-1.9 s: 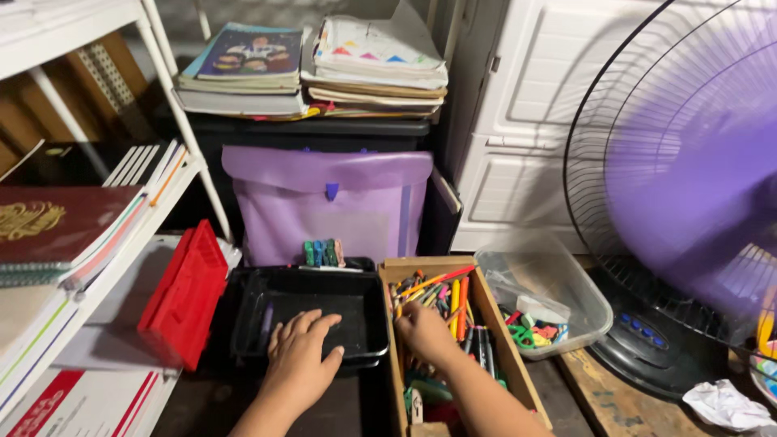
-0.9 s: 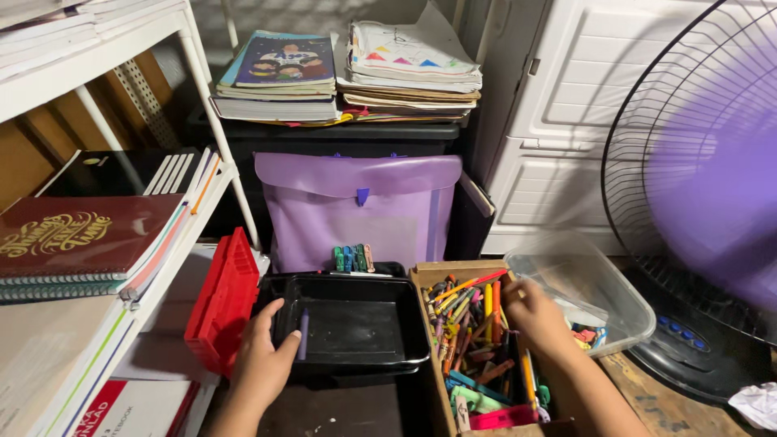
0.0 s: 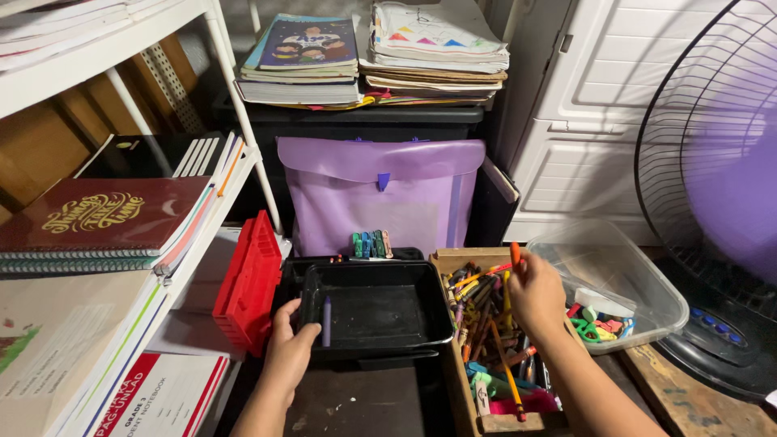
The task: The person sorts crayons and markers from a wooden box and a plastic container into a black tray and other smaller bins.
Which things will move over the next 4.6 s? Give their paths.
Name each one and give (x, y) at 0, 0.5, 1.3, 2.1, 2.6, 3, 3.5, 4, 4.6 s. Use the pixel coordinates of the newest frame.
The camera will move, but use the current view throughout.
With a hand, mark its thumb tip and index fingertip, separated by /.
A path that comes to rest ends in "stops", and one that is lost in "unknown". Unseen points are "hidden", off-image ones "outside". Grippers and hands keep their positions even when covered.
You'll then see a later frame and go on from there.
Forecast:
thick orange crayon: (515, 257) (481, 280) (428, 316) stops
thick yellow crayon: (509, 295) (509, 295) (506, 285) (456, 304) (422, 317) stops
left hand: (316, 324)/(300, 298) (305, 311)/(302, 298) stops
right hand: (515, 278)/(524, 272) (424, 305)/(413, 280) (503, 291)/(506, 276) (416, 298)/(410, 290) (479, 274)/(474, 265) (495, 299)/(494, 293) (459, 304)/(464, 292) (454, 313)/(464, 310) (423, 314)/(439, 311)

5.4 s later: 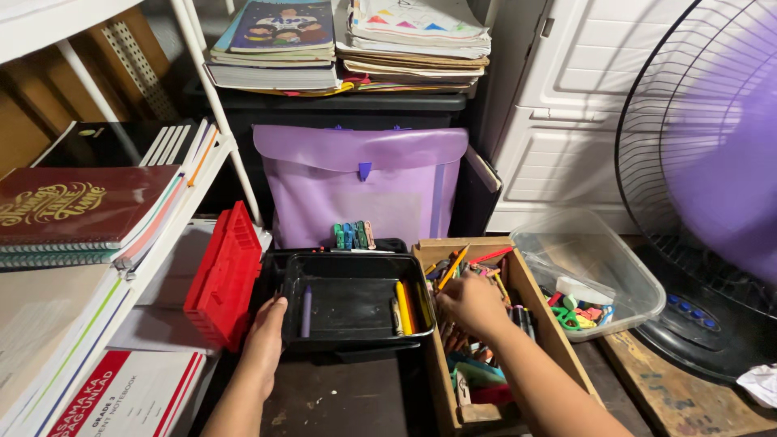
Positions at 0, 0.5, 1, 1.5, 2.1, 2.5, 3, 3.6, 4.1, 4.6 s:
short yellow-green crayon: hidden hidden hidden (448, 259) (419, 294) (399, 318) stops
right hand: (441, 297)/(448, 295) (432, 304)/(444, 315) (431, 303)/(446, 318) (445, 278)/(460, 282) (387, 312)/(406, 312) (404, 299)/(392, 305) (446, 295)/(459, 272) (457, 299)/(456, 291) (396, 280)/(395, 277) (410, 264)/(413, 256)

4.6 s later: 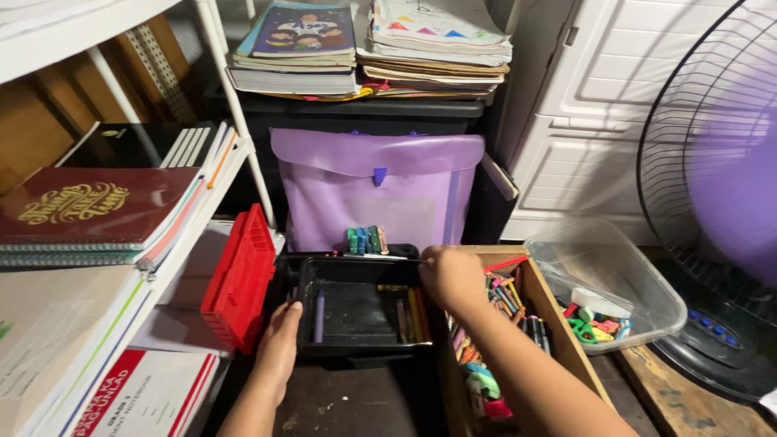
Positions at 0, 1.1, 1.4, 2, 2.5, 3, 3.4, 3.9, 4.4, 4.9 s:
pink crayon: hidden (462, 296) (454, 261) (421, 294) (395, 321) stops
dark brown crayon: hidden hidden hidden hidden hidden hidden hidden (472, 278) (433, 282) (425, 313)
right hand: (422, 270)/(425, 261) (463, 310)/(462, 305) (463, 240)/(462, 237) (394, 300)/(389, 286) (467, 278)/(472, 274) (458, 308)/(462, 297) (452, 295)/(447, 278) (485, 292)/(488, 291) (419, 300)/(423, 304) (456, 278)/(462, 275)

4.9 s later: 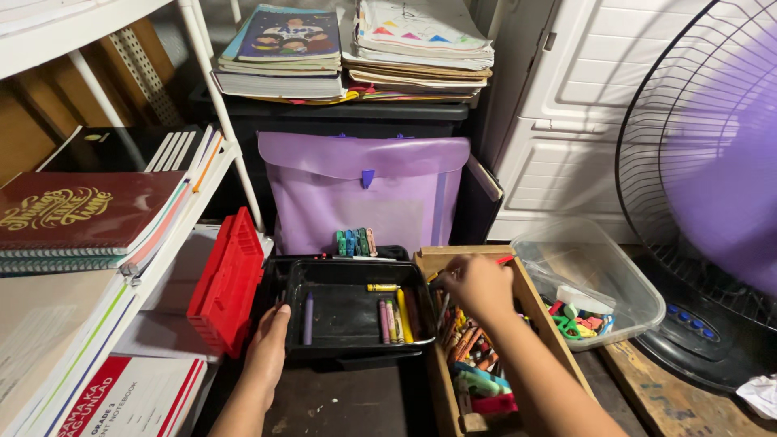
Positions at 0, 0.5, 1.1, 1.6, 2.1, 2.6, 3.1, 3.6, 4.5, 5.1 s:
gray-beige wrapped crayon: hidden (463, 280) (443, 265) (375, 309) (378, 323) stops
right hand: (444, 279)/(450, 275) (474, 297)/(466, 291) (467, 264)/(461, 257) (389, 310)/(371, 307) (495, 291)/(505, 299) (481, 323)/(492, 317) (454, 338)/(447, 333) (463, 315)/(465, 309) (374, 298)/(385, 312) (375, 301)/(381, 303)

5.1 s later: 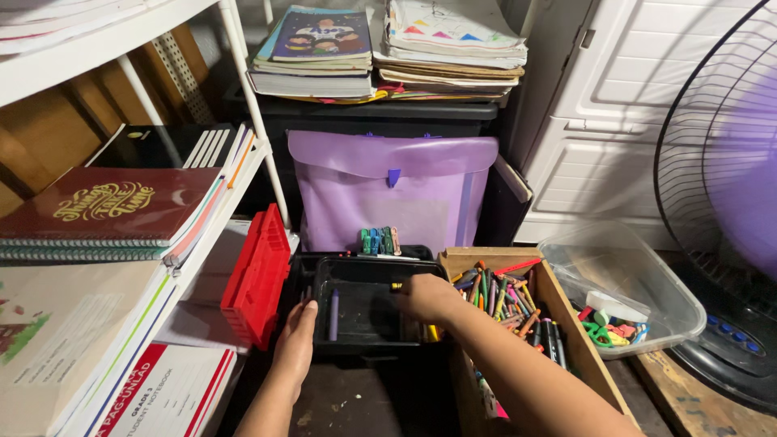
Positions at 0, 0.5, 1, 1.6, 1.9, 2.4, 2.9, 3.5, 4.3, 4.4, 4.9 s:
orange wrapped crayon: hidden hidden hidden hidden hidden hidden hidden hidden (456, 280) (435, 294) (411, 309)
right hand: (400, 301)/(406, 304) (401, 315)/(401, 309) (406, 275)/(406, 271) (396, 305)/(387, 304) (395, 298)/(388, 291) (430, 266)/(427, 260) (491, 331)/(481, 337) (504, 331)/(491, 329) (470, 294)/(466, 295) (438, 298)/(428, 295) (403, 323)/(381, 324)

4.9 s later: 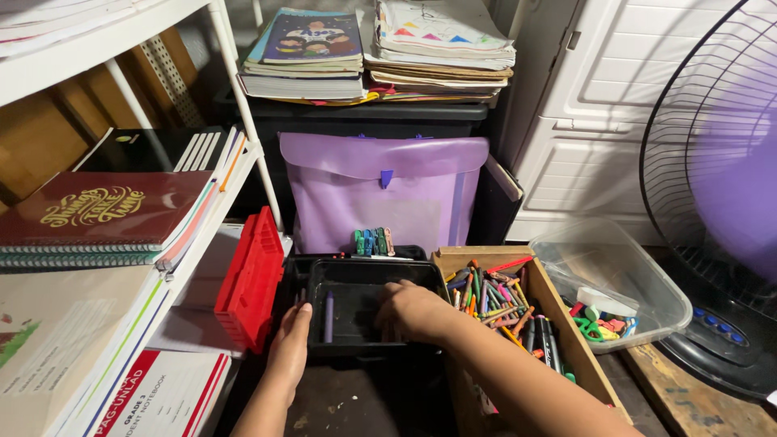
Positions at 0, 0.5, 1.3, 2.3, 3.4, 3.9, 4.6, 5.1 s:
orange wrapped crayon: (407, 309) (386, 322) stops
peach-brown wrapped crayon: hidden hidden (401, 296) (379, 325) stops
dark gray-brown crayon: hidden hidden hidden hidden (427, 299) (367, 295) (368, 311) (369, 321)
left hand: (305, 308)/(305, 302) (305, 306)/(306, 299) (306, 308)/(305, 302) (304, 307)/(304, 301) (411, 298)/(408, 276) (376, 307)/(378, 285) (405, 290)/(403, 286) (482, 310)/(483, 309)
right hand: (400, 324)/(378, 325) (483, 296)/(474, 291) (419, 303)/(403, 299) (488, 275)/(477, 274) (454, 280)/(445, 275) (497, 297)/(494, 289) (522, 286)/(518, 279) (534, 280)/(533, 271)

